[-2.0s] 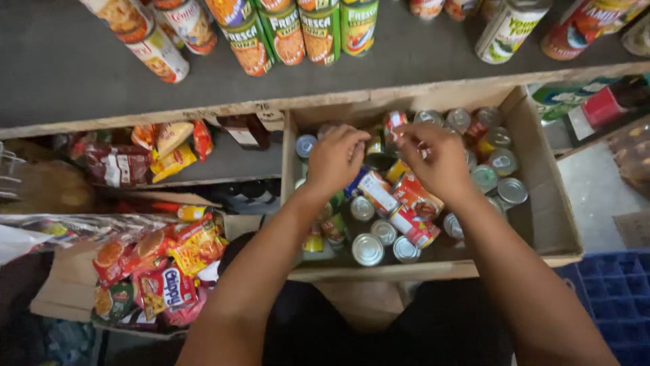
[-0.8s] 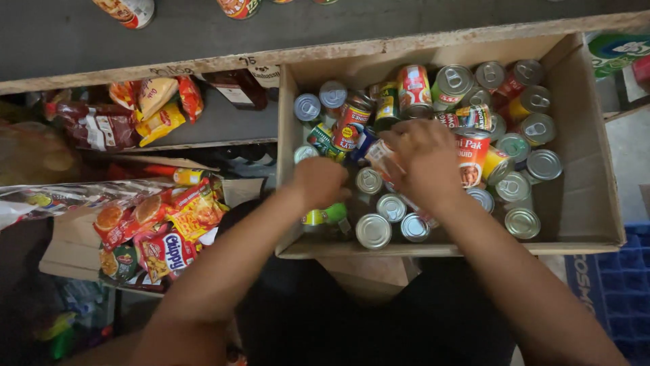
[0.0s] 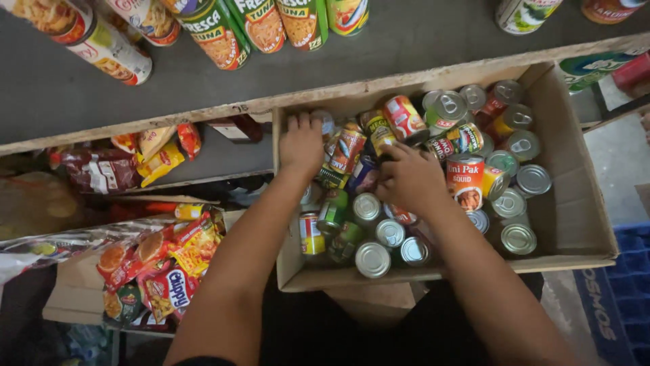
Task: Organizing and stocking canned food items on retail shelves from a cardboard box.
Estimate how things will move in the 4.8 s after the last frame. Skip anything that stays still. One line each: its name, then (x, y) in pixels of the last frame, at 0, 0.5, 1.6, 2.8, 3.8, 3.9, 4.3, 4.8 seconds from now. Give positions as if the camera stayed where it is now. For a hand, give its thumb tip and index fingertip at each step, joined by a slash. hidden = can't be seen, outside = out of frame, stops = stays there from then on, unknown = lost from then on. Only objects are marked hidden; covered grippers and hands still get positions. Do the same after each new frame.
yellow and red 555 sardines can: hidden hidden (409, 179) (404, 190) (309, 173) stops
orange Uni Pak squid can: (464, 182) (476, 181) (453, 192) (453, 192) (398, 214) (393, 204) (374, 179) (351, 183)
orange Uni Pak squid can: (400, 212) (400, 212) (410, 221) (340, 149) stops
red and yellow Family's sardines can: (345, 150) (347, 141) (492, 147) (481, 167) (448, 227) (436, 224) stops
left hand: (318, 136)/(315, 117) (356, 169)/(348, 149) (397, 231)/(409, 203) (404, 207)/(416, 168) (381, 228)/(400, 197) (380, 220)/(394, 185) (389, 197)/(378, 160) (343, 145)/(341, 129)
right hand: (382, 189)/(382, 180) (405, 208)/(395, 204) (529, 136)/(491, 128) (508, 146)/(487, 134) (452, 219)/(454, 193) (465, 192)/(466, 175) (469, 129)/(472, 90) (456, 123)/(479, 97)

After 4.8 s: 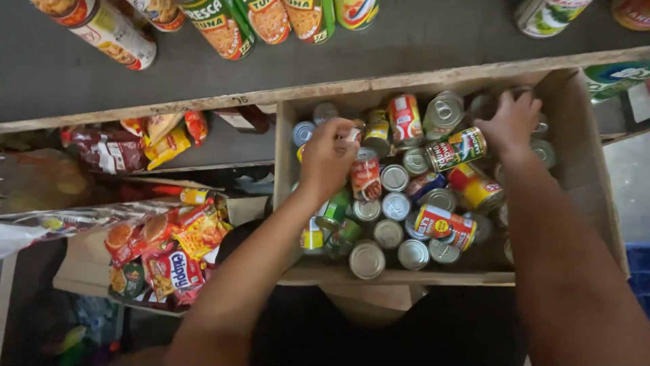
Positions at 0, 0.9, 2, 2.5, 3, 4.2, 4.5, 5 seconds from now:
green 555 sardines can: (333, 208) hidden (397, 198) (457, 166) (604, 8) outside outside outside
green 555 sardines can: (342, 239) (342, 239) (353, 231) (384, 96) (425, 9) (441, 26) (445, 17) (448, 17)
left hand: (355, 142)/(354, 124) (345, 221)/(341, 198) (348, 242)/(340, 215) (398, 135)/(368, 61) (431, 43)/outside (441, 47)/outside (464, 55)/outside (473, 54)/outside
right hand: (475, 124)/(501, 97) (397, 202)/(399, 199) (406, 186)/(397, 176) (456, 155)/(457, 127) (582, 17)/outside outside outside outside

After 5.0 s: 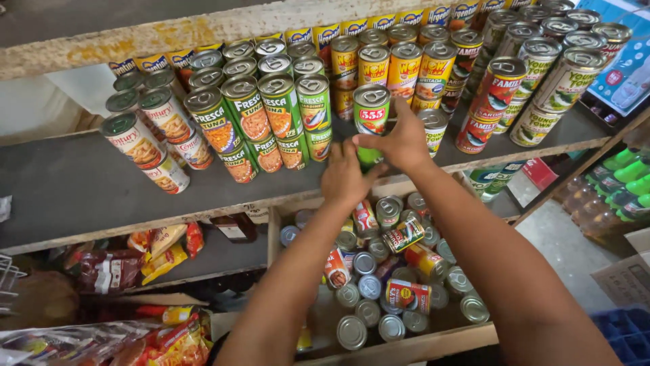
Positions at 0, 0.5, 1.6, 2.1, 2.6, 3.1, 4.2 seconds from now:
purple and white can: (350, 331) (350, 331) (354, 332) (360, 284) (367, 263) (382, 256) hidden
orange and yellow can: hidden hidden hidden hidden hidden (331, 321) (374, 275)
left hand: (388, 170)/(353, 137) (370, 167)/(349, 135) (308, 325)/(307, 323) (334, 350)/(334, 325) (353, 334)/(345, 319) (326, 311)/(327, 304) (347, 319)/(351, 302)
right hand: (356, 141)/(386, 106) (364, 141)/(370, 110) (366, 364)/(335, 318) (359, 272)/(359, 263) (359, 275)/(371, 249) (389, 257)/(388, 234) (372, 268)/(374, 251)

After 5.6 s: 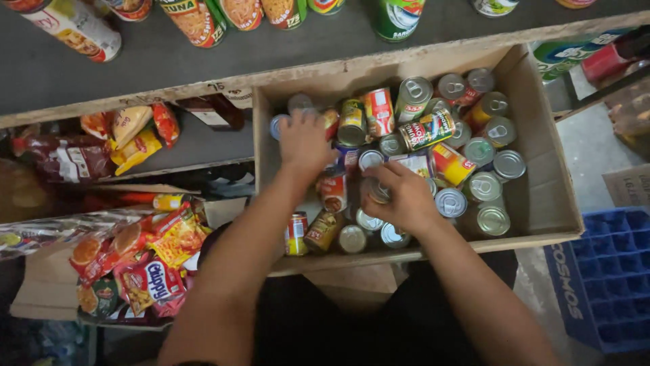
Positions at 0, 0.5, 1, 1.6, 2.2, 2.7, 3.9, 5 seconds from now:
orange and yellow can: (378, 190) (394, 176) (428, 168) (419, 174) (399, 189) (396, 195) (380, 204) (392, 206)
left hand: (339, 156)/(321, 122) (357, 138)/(355, 126) (336, 124)/(335, 119) (375, 133)/(373, 126) (378, 104)/(374, 90) (368, 116)/(371, 97) (411, 120)/(421, 100) (378, 210)/(383, 179)
right hand: (366, 202)/(368, 174) (388, 166)/(404, 151) (427, 161)/(443, 143) (418, 167)/(433, 149) (390, 199)/(392, 170) (396, 212)/(386, 178) (388, 185)/(382, 167) (486, 164)/(477, 152)

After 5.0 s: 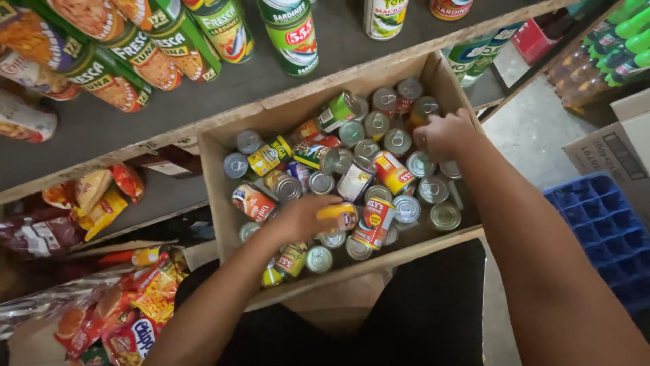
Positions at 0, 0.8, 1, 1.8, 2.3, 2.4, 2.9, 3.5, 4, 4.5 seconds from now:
yellow and red 555 sardines can: (422, 112) (447, 139) (433, 143) (390, 193) (433, 137) (435, 136) (437, 136) (467, 126) (381, 78) (241, 51)
yellow and red 555 sardines can: (393, 172) (393, 172) (393, 172) (393, 172) (393, 172) (393, 172) (403, 177) (389, 149) (300, 152) (168, 79)
red and yellow Family's sardines can: (374, 223) (374, 223) (374, 223) (360, 208) hidden hidden hidden (331, 227) stops
orange and yellow can: (336, 217) (317, 224) (319, 221) (300, 218) stops
left hand: (339, 222)/(338, 193) (305, 221)/(316, 221) (306, 220)/(318, 219) (362, 216)/(355, 192) (349, 232)/(341, 209) (371, 205)/(375, 187) (393, 173)/(408, 163) (392, 171)/(377, 131) (301, 165)/(304, 126) (192, 97)/(139, 59)
right hand: (433, 158)/(423, 149) (439, 122)/(445, 121) (429, 111)/(434, 123) (375, 202)/(387, 174) (420, 138)/(451, 119) (421, 137)/(456, 117) (424, 137)/(458, 107) (481, 114)/(495, 99) (366, 75)/(396, 17) (207, 61)/outside

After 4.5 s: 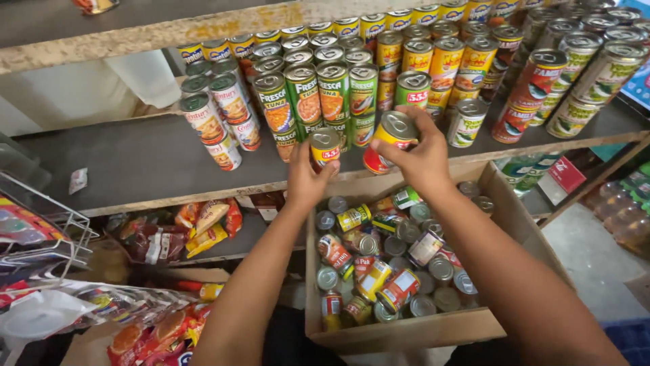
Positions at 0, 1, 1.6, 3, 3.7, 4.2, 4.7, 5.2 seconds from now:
yellow and red 555 sardines can: (389, 141) (326, 112) (330, 124) stops
left hand: (338, 162)/(316, 136) (334, 160)/(318, 132) (338, 165)/(312, 136) (363, 256)/(355, 240) (377, 262)/(369, 245) (392, 236)/(402, 213) (419, 221)/(395, 221) (411, 212)/(404, 187)
right hand: (375, 143)/(398, 110) (316, 141)/(344, 97) (344, 163)/(358, 141) (418, 241)/(430, 231) (428, 231)/(432, 221) (422, 236)/(427, 235) (423, 240)/(432, 231) (425, 242)/(431, 229)

